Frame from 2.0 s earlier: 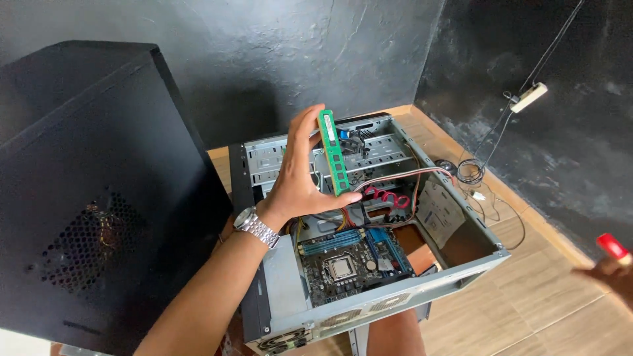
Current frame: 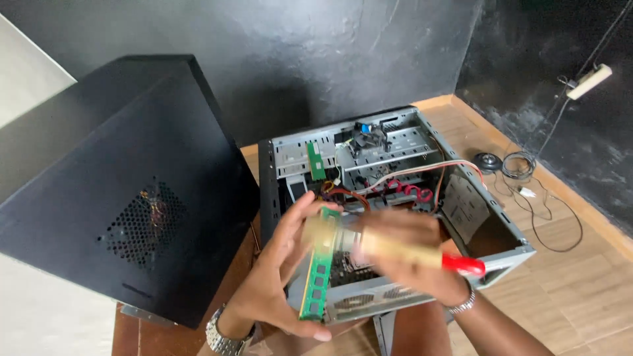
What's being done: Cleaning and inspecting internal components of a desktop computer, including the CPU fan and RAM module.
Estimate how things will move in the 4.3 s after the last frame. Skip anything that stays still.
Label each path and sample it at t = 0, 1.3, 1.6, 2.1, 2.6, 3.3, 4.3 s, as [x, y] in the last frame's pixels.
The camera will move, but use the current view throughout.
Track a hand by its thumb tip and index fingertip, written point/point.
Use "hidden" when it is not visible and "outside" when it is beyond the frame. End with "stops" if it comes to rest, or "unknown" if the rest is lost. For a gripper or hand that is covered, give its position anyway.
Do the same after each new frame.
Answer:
green RAM module: [320, 264] [345, 203] [339, 209] [342, 218] [357, 216] [350, 204] [357, 194]
paintbrush with red-tipped wooden handle: [396, 249] [377, 194] [371, 196] [370, 201] [381, 191] [384, 177] [397, 165]
left hand: [328, 334]/[315, 195] [361, 251]/[344, 159] [353, 256]/[338, 165] [340, 226]/[332, 184] [341, 224]/[336, 209] [335, 217]/[332, 198] [363, 241]/[353, 161]
right hand: [369, 269]/[354, 255] [351, 214]/[347, 213] [346, 220]/[344, 221] [352, 221]/[345, 221] [363, 208]/[352, 205] [358, 190]/[371, 193] [372, 155]/[365, 153]

